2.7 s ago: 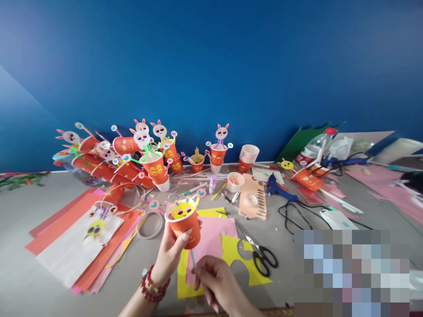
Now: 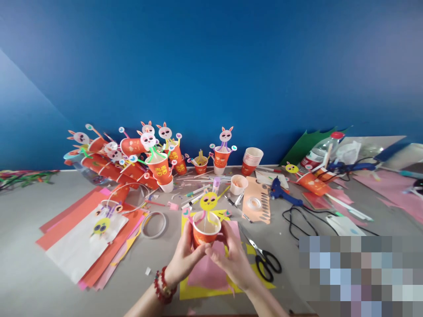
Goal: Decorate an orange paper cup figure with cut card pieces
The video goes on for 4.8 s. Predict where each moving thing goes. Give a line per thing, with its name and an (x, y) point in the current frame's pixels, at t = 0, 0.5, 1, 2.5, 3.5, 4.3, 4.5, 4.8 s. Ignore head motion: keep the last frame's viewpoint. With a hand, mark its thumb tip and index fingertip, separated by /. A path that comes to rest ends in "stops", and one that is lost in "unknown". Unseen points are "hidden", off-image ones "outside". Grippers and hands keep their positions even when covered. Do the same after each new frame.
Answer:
orange cup figure with yellow bunny face and pink and yellow straw arms: (206, 233) (226, 222) (229, 219) (219, 222) (217, 231) (217, 233) (213, 228) (213, 222)
left hand: (207, 241)/(202, 215) (167, 214)/(169, 231) (203, 240)/(186, 203) (203, 211)/(204, 212) (210, 232)/(211, 213) (209, 233)/(212, 214) (206, 226)/(208, 208) (209, 227)/(208, 207)
right hand: (208, 246)/(209, 224) (222, 225)/(227, 214) (226, 222)/(230, 209) (215, 229)/(226, 199) (237, 208)/(235, 209) (240, 207)/(236, 210) (229, 221)/(225, 204) (216, 225)/(214, 211)

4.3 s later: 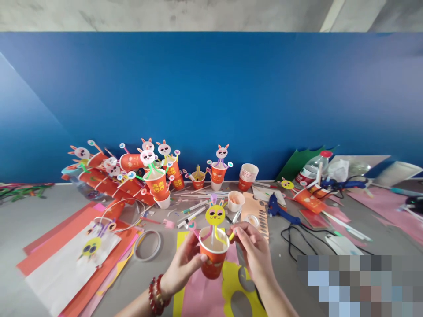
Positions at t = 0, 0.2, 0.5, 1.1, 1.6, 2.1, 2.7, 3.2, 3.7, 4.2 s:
orange cup figure with yellow bunny face and pink and yellow straw arms: (213, 255) (209, 249) (209, 242) (186, 226) (179, 241) (183, 247) (177, 242) (175, 241) (146, 235) (134, 243)
orange cup with yellow straw arms and purple hearts: (198, 180) (198, 180) (198, 180) (198, 180) (198, 180) (198, 181) (196, 182) (195, 182) (192, 187) (192, 221)
left hand: (204, 255)/(208, 234) (202, 247)/(204, 227) (205, 248)/(204, 226) (188, 234)/(181, 212) (178, 247)/(172, 227) (180, 254)/(177, 230) (174, 248)/(170, 227) (170, 246)/(165, 226) (144, 239)/(139, 226) (130, 242)/(123, 232)
right hand: (236, 226)/(232, 229) (225, 242)/(221, 222) (212, 246)/(210, 230) (214, 243)/(213, 228) (202, 178)/(201, 177) (193, 169)/(191, 165) unknown

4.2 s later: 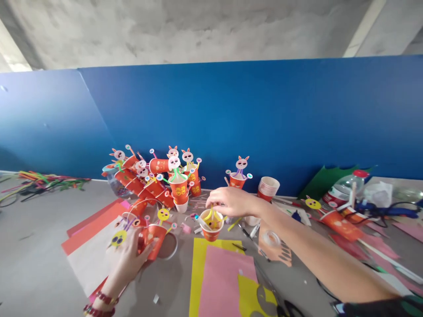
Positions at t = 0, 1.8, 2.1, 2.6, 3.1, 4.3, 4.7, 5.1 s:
orange cup with yellow straw arms and purple hearts: (211, 227) (210, 246) (209, 248) (213, 250) (213, 252) (220, 268) stops
yellow card bunny face: hidden (218, 236) (218, 236) (232, 232) (236, 258) (244, 243) (242, 241) (239, 241)
left hand: (152, 239)/(146, 229) (213, 256)/(210, 232) (215, 257)/(210, 232) (215, 257)/(210, 236) (216, 259)/(210, 236) (228, 274)/(226, 248) (227, 273)/(226, 246) (225, 269)/(224, 245)
right hand: (215, 206)/(208, 210) (227, 261)/(217, 254) (219, 265)/(212, 251) (246, 234)/(241, 235) (254, 270)/(244, 274) (242, 232)/(231, 225) (239, 230)/(226, 222) (236, 231)/(227, 224)

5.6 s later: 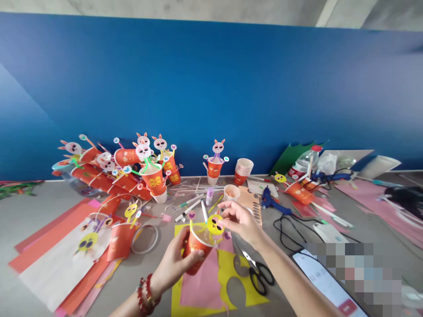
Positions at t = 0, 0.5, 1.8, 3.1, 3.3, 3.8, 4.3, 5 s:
orange cup with yellow straw arms and purple hearts: (197, 249) (196, 248) (178, 239) stops
yellow card bunny face: (215, 225) (217, 226) (216, 256) (217, 268) (216, 268) (212, 269) (212, 262) (213, 258)
blue hot glue gun: (272, 202) (272, 202) (272, 202) (272, 202) (272, 202) (272, 202) (269, 198) (292, 185)
left hand: (203, 248)/(200, 230) (199, 247)/(196, 234) (206, 263)/(212, 254) (201, 262)/(208, 265) (202, 262)/(209, 267) (200, 258)/(207, 261) (198, 257)/(207, 261) (198, 256)/(207, 258)
right hand: (218, 221)/(218, 209) (222, 218)/(221, 214) (229, 260)/(222, 264) (226, 268)/(222, 270) (226, 268)/(222, 265) (298, 204)/(296, 203) (272, 205)/(269, 196) (287, 192)/(280, 193)

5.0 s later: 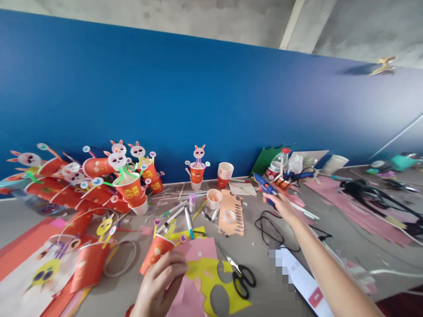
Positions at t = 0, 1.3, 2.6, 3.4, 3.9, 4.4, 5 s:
orange cup with yellow straw arms and purple hearts: (157, 253) (157, 253) (157, 253) (157, 253) (157, 253) (156, 255) (166, 262)
yellow card bunny face: (194, 269) (196, 269) (195, 267) (185, 264) (186, 266) (182, 277) (200, 226)
blue hot glue gun: (266, 187) (222, 258) (222, 261) (257, 195) (246, 200) stops
left hand: (178, 270)/(187, 270) (183, 278)/(193, 273) (180, 275)/(190, 275) (168, 273)/(174, 273) (167, 273)/(175, 274) (159, 272)/(159, 260) (169, 265)/(161, 238)
right hand: (264, 193)/(258, 194) (242, 263)/(250, 260) (244, 261)/(252, 262) (260, 201)/(260, 195) (245, 209)/(243, 203) (193, 269)/(194, 273) (206, 228)/(210, 231)

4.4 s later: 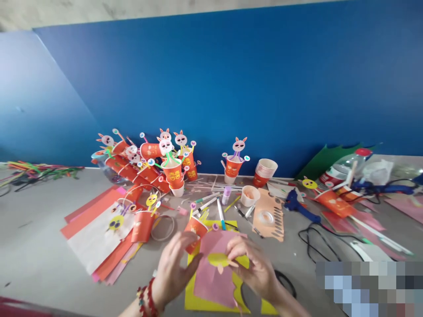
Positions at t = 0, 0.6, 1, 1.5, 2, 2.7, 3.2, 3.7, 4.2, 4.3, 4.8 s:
orange cup with yellow straw arms and purple hearts: (195, 233) (202, 241) (216, 248) (217, 249) (218, 249) (218, 250) (219, 253) stops
yellow card bunny face: (219, 260) (238, 218) (235, 218) (233, 214) (232, 214) (233, 216) (235, 219) stops
left hand: (197, 248)/(197, 238) (205, 245)/(198, 220) (219, 254)/(210, 229) (221, 254)/(211, 229) (220, 255)/(211, 230) (222, 258)/(211, 231) (225, 261)/(214, 233) stops
right hand: (231, 257)/(232, 260) (245, 222)/(248, 226) (242, 218)/(248, 222) (239, 213)/(246, 217) (237, 213)/(243, 217) (235, 215)/(239, 216) (232, 217)/(234, 215) (231, 221)/(235, 220) (231, 227)/(232, 219) (230, 229)/(232, 222) (229, 225)/(232, 223)

